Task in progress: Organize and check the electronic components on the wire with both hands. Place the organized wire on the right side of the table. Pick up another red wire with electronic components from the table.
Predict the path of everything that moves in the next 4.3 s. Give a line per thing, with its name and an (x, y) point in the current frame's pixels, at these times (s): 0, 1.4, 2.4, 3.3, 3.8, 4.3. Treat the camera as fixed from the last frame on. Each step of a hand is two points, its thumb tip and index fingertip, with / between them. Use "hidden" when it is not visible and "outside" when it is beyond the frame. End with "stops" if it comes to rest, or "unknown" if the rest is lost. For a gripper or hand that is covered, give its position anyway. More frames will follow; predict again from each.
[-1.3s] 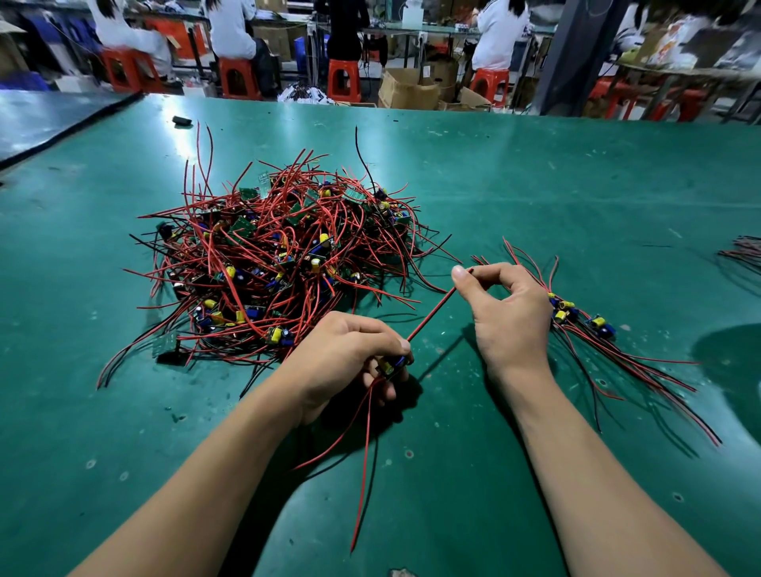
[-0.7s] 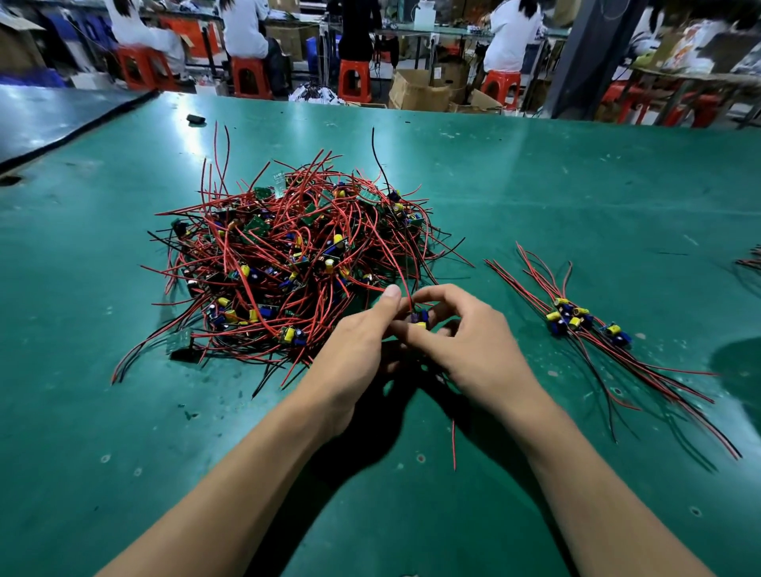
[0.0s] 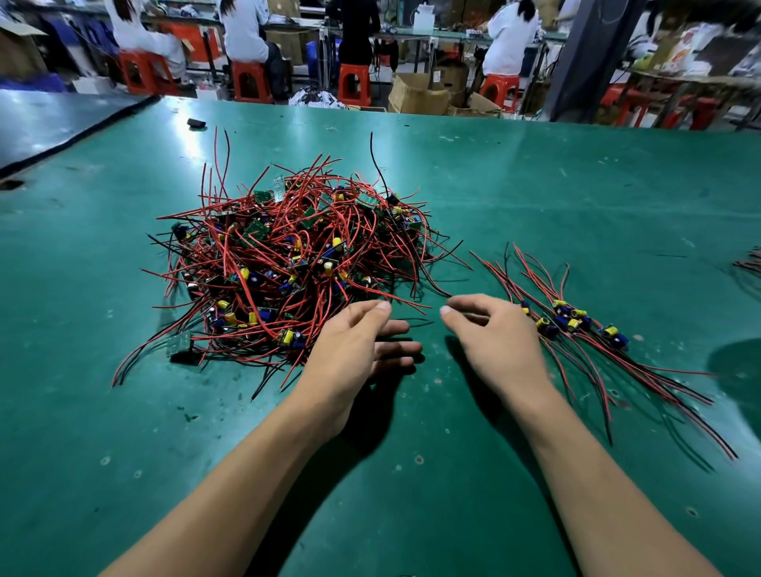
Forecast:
small circuit board with red and black wires: hidden (402, 342) (455, 340) (431, 332) (430, 340) (430, 349)
left hand: (388, 303)/(395, 307) (433, 351)/(415, 385) (452, 343)/(445, 342) (425, 322)/(426, 328) (421, 327)/(432, 330) (422, 336)/(434, 342)
right hand: (447, 305)/(445, 300) (398, 316)/(404, 290) (499, 255)/(483, 274) (418, 301)/(408, 315) (436, 291)/(410, 303) (416, 307)/(406, 321)

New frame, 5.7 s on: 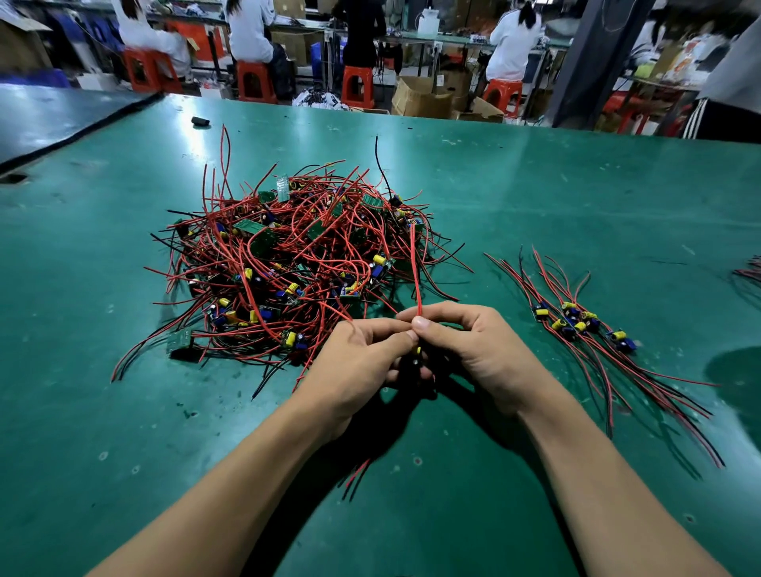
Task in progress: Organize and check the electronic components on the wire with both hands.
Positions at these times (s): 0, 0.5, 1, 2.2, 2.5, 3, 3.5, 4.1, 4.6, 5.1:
small circuit board with red and black wires: (415, 356) (412, 358) (413, 362) (412, 360) (411, 358) (414, 367) (418, 357) (445, 305) (429, 283) (400, 316)
left hand: (416, 337)/(432, 341) (415, 338)/(429, 346) (418, 346)/(431, 356) (416, 342)/(428, 349) (418, 332)/(434, 345) (427, 347)/(439, 360) (427, 333)/(430, 334) (416, 297)/(434, 306) (406, 287)/(436, 314) (396, 299)/(422, 315)
right hand: (410, 325)/(401, 322) (419, 297)/(424, 301) (458, 279)/(463, 285) (408, 319)/(397, 323) (408, 321)/(402, 323) (464, 275)/(458, 292) (484, 261)/(464, 283) (441, 300)/(437, 292) (415, 303)/(430, 281) (420, 324)/(407, 305)

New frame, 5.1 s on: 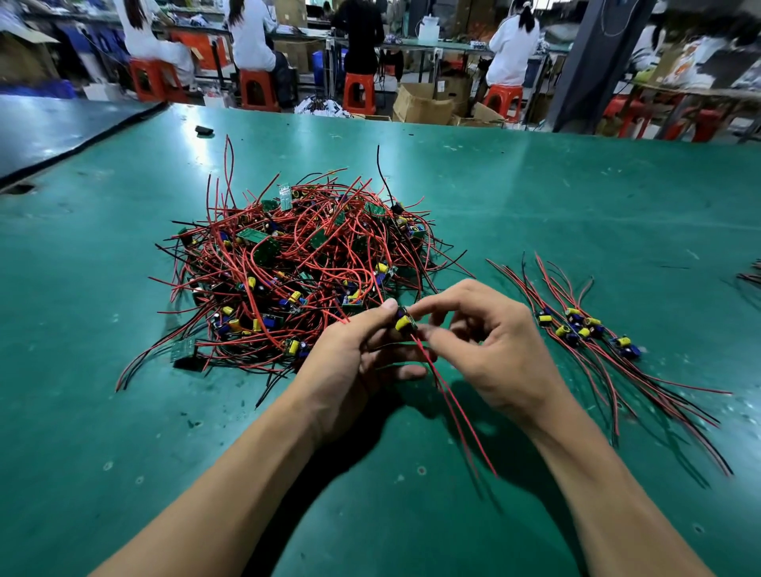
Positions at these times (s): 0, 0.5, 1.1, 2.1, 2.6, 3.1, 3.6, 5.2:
small circuit board with red and black wires: (403, 322) (421, 360) (421, 364) (422, 373) (425, 380) (422, 381) (422, 372) (448, 313)
left hand: (400, 306)/(426, 322) (419, 334)/(441, 351) (423, 338)/(443, 356) (435, 353)/(453, 373) (442, 359)/(460, 382) (432, 355)/(449, 374) (428, 348)/(444, 371) (398, 294)/(425, 312)
right hand: (424, 330)/(410, 312) (414, 316)/(400, 335) (410, 318)/(421, 338) (456, 291)/(461, 306) (478, 284)/(482, 301) (483, 271)/(469, 294) (447, 293)/(439, 313) (440, 319)/(441, 305)

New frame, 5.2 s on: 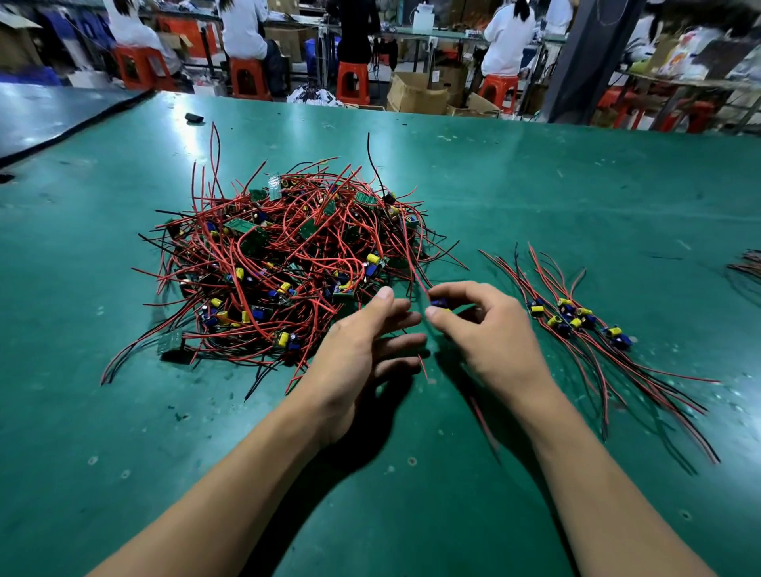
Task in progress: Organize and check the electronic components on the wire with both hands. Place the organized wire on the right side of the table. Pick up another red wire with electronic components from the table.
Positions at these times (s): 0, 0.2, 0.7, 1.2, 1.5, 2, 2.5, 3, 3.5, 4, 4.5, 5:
small circuit board with red and black wires: (439, 305) (492, 310) (510, 312) (532, 315) stops
small circuit board with red and black wires: (344, 292) (345, 291) (348, 290) (374, 306) (411, 319) (453, 331) (427, 347) (425, 364) (412, 371) (409, 370) stops
left hand: (389, 286)/(416, 304) (361, 271)/(393, 318) (361, 288)/(368, 310) (391, 318)/(395, 331) (425, 339)/(423, 346) (446, 321)/(452, 325) (432, 365)/(426, 331) (421, 343)/(414, 342) (416, 352)/(426, 353) (426, 344)/(425, 356) (428, 345)/(428, 355) (420, 343)/(427, 352)
right hand: (432, 311)/(434, 297) (479, 311)/(481, 297) (456, 310)/(460, 299) (402, 286)/(380, 320) (427, 282)/(412, 308) (436, 298)/(417, 308) (417, 323)/(414, 316) (409, 324)/(416, 329) (414, 309)/(437, 328) (411, 307)/(436, 328) (430, 285)/(445, 314) (410, 314)/(415, 315)

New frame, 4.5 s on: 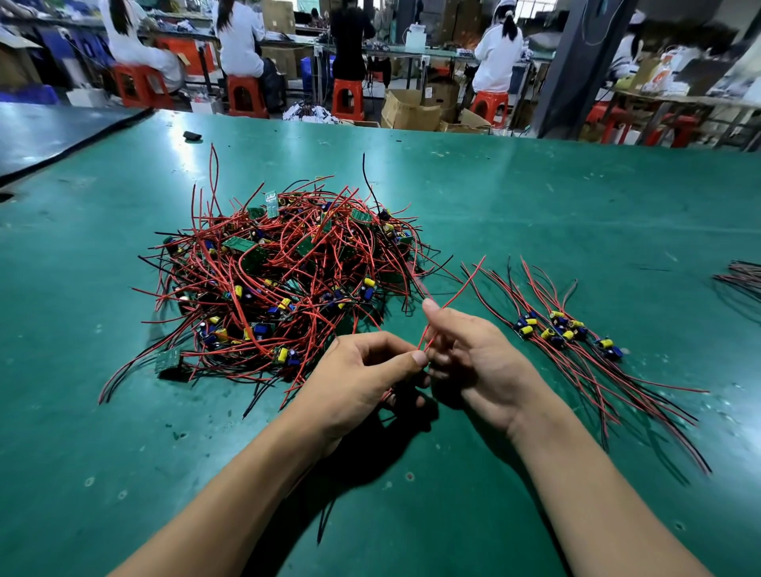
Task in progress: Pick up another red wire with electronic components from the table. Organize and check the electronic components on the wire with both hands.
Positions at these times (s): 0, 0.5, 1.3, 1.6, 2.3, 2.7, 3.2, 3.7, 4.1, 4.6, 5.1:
small circuit board with red and black wires: (407, 387) (403, 388) (403, 384) (406, 386) (416, 398) (414, 399) (402, 374) (405, 386) (409, 393) (413, 393) (392, 370)
left hand: (424, 358)/(424, 368) (417, 356)/(424, 365) (417, 352)/(420, 364) (423, 355)/(425, 366) (437, 370)/(441, 381) (434, 371)/(439, 383) (411, 345)/(425, 353) (422, 359)/(428, 369) (431, 363)/(437, 372) (434, 366)/(441, 374) (411, 333)/(408, 320)
right hand: (426, 300)/(441, 328) (407, 328)/(411, 329) (416, 309)/(418, 333) (442, 294)/(437, 310) (485, 283)/(490, 304) (487, 281)/(490, 302) (406, 306)/(388, 332) (433, 299)/(421, 327) (474, 285)/(464, 306) (484, 283)/(489, 305) (435, 293)/(413, 323)

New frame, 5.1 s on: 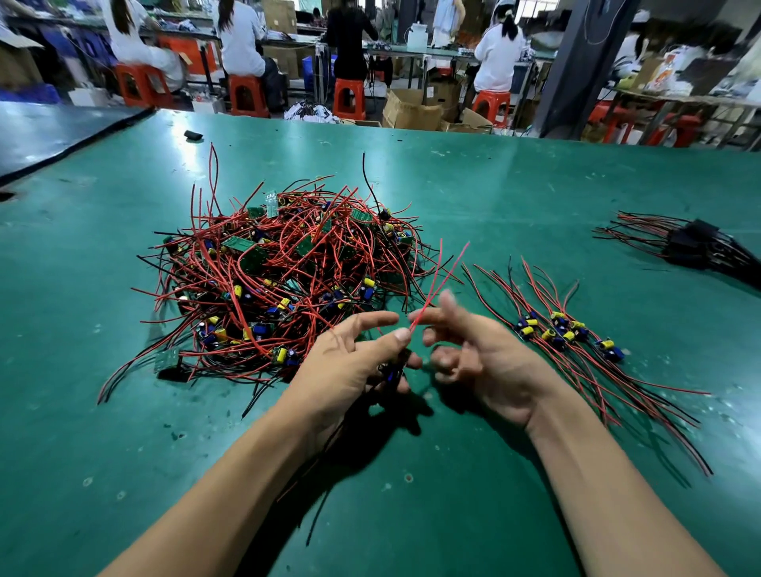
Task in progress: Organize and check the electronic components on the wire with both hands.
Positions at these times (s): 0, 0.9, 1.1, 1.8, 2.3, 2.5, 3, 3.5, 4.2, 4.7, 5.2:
small circuit board with red and black wires: (390, 371) (413, 295) (394, 302) (420, 368) (402, 375) (409, 379) (395, 376) (407, 389) (395, 381) (406, 398) (395, 370)
left hand: (409, 334)/(406, 321) (402, 313)/(417, 309) (386, 304)/(407, 306) (414, 348)/(422, 354) (411, 362)/(425, 362) (416, 357)/(421, 364) (413, 350)/(415, 364) (429, 364)/(427, 376) (410, 345)/(416, 362) (431, 367)/(428, 383) (406, 332)/(415, 348)
right hand: (434, 293)/(411, 324) (422, 314)/(429, 291) (413, 339)/(405, 304) (411, 342)/(403, 333) (413, 341)/(414, 342) (408, 334)/(415, 344) (411, 316)/(404, 337) (476, 285)/(463, 301) (420, 309)/(402, 329) (462, 295)/(449, 314) (459, 280)/(431, 317)

